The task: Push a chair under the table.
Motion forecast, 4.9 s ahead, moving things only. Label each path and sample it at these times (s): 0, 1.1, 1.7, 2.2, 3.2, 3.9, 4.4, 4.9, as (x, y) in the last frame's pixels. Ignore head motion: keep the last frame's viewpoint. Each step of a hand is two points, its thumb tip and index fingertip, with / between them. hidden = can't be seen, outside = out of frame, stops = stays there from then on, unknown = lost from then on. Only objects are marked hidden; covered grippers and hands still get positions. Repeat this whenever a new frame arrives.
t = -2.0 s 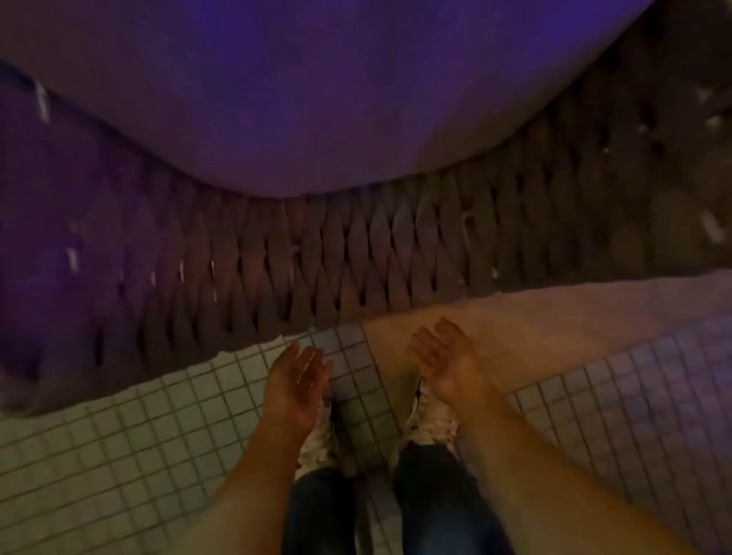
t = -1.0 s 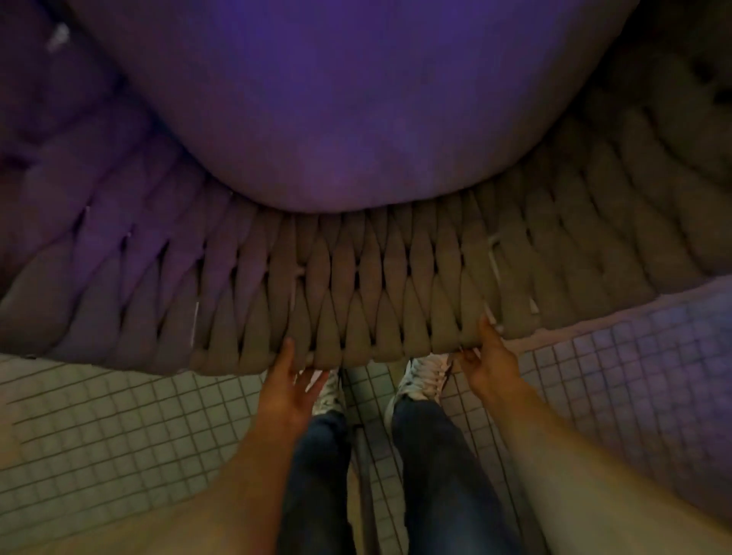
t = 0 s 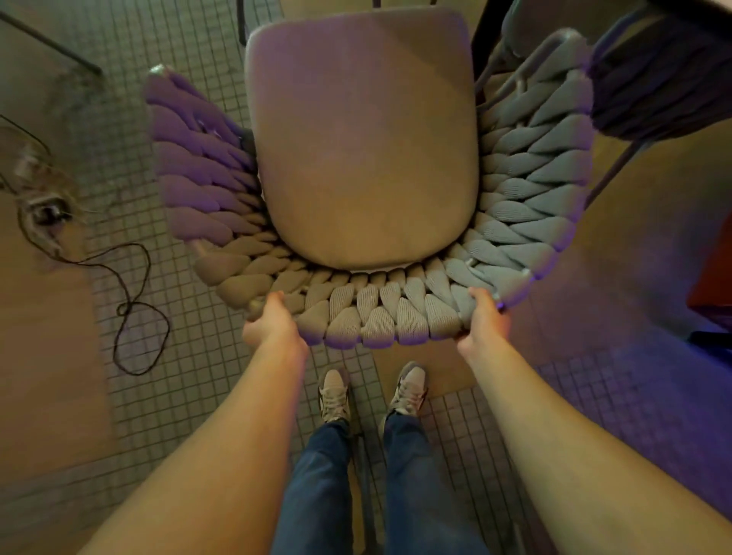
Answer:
woven chair with seat cushion: (368, 195) (359, 127) (358, 125) (350, 136) (320, 175) (363, 169) (373, 163) (379, 165)
left hand: (283, 291)/(270, 304) (213, 126)/(181, 129) (210, 73)/(174, 52) (208, 67)/(190, 49) (180, 84)/(165, 69) (251, 38)/(234, 16) (262, 27)/(248, 9) (268, 22)/(255, 11)
right hand: (462, 290)/(471, 292) (517, 135)/(561, 149) (534, 78)/(557, 45) (528, 126)/(555, 101) (474, 209)/(512, 193) (520, 211)/(556, 199) (531, 202)/(567, 192) (537, 198)/(577, 188)

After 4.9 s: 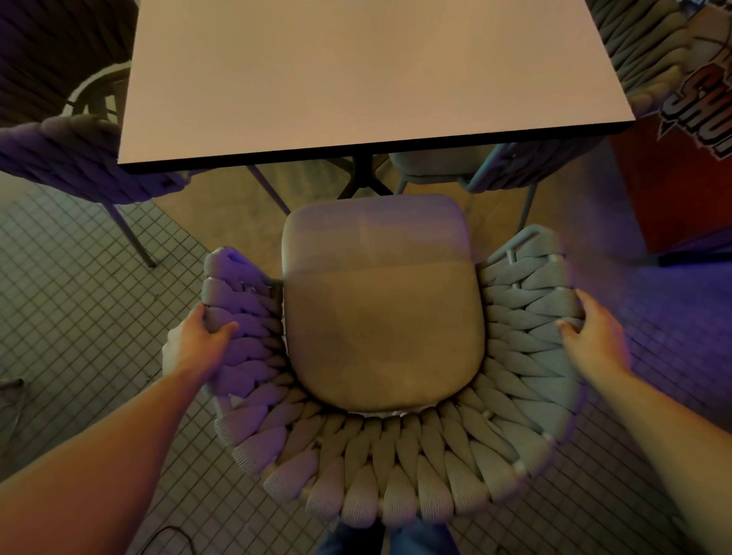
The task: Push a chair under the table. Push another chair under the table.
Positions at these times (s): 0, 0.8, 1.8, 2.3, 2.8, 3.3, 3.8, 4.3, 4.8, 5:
woven chair with seat cushion: (385, 343) (390, 329) stops
woven chair with seat cushion: (640, 69) (640, 69) (640, 69) (640, 69) (574, 41) (553, 63) (537, 81) (532, 96) stops
left hand: (237, 321)/(214, 313) (296, 289)/(269, 279) (717, 136)/(679, 154) (616, 103)/(596, 128) (602, 103)/(579, 135) (597, 110)/(575, 139) (598, 110)/(575, 142) (612, 112)/(587, 146) (655, 230)/(636, 241) (712, 355)/(696, 354)
right hand: (558, 322)/(577, 293) (578, 299)/(597, 288) outside outside/(697, 8) outside outside outside outside (654, 147)/(664, 151) (657, 258)/(645, 265)

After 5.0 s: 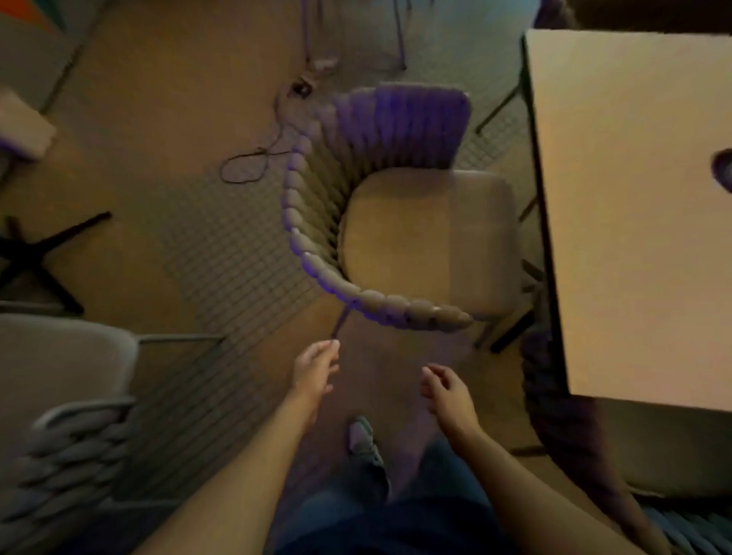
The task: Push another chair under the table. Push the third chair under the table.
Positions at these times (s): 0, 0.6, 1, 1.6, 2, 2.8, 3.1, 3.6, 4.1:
left hand: (337, 344)/(340, 342) (162, 161)/(176, 176) (178, 61)/(189, 78) outside outside outside outside outside outside
right hand: (422, 372)/(418, 372) (241, 130)/(244, 141) (254, 78)/(255, 94) (337, 8)/(346, 30) outside outside outside outside outside

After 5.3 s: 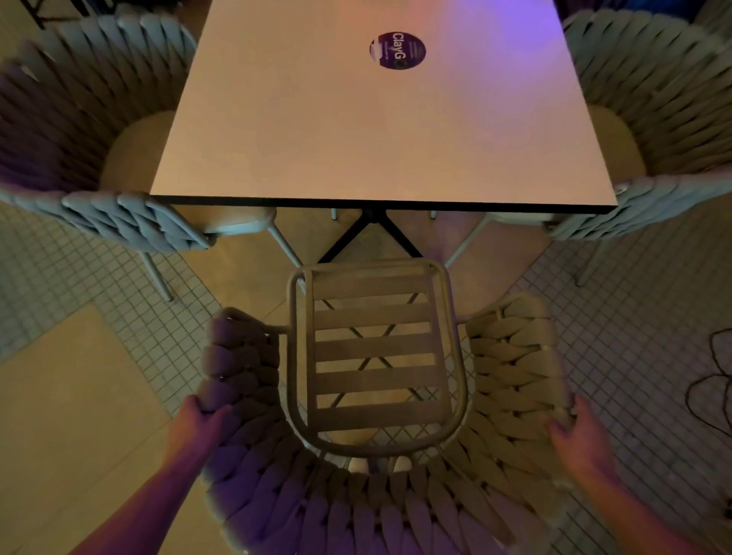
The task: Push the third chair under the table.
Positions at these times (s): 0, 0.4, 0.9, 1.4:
left hand: (229, 410)/(207, 416) (238, 382)/(217, 386) (239, 368)/(217, 371) (240, 367)/(214, 371)
right hand: (547, 419)/(560, 399) (549, 413)/(563, 398) (542, 403)/(562, 390) (542, 380)/(564, 366)

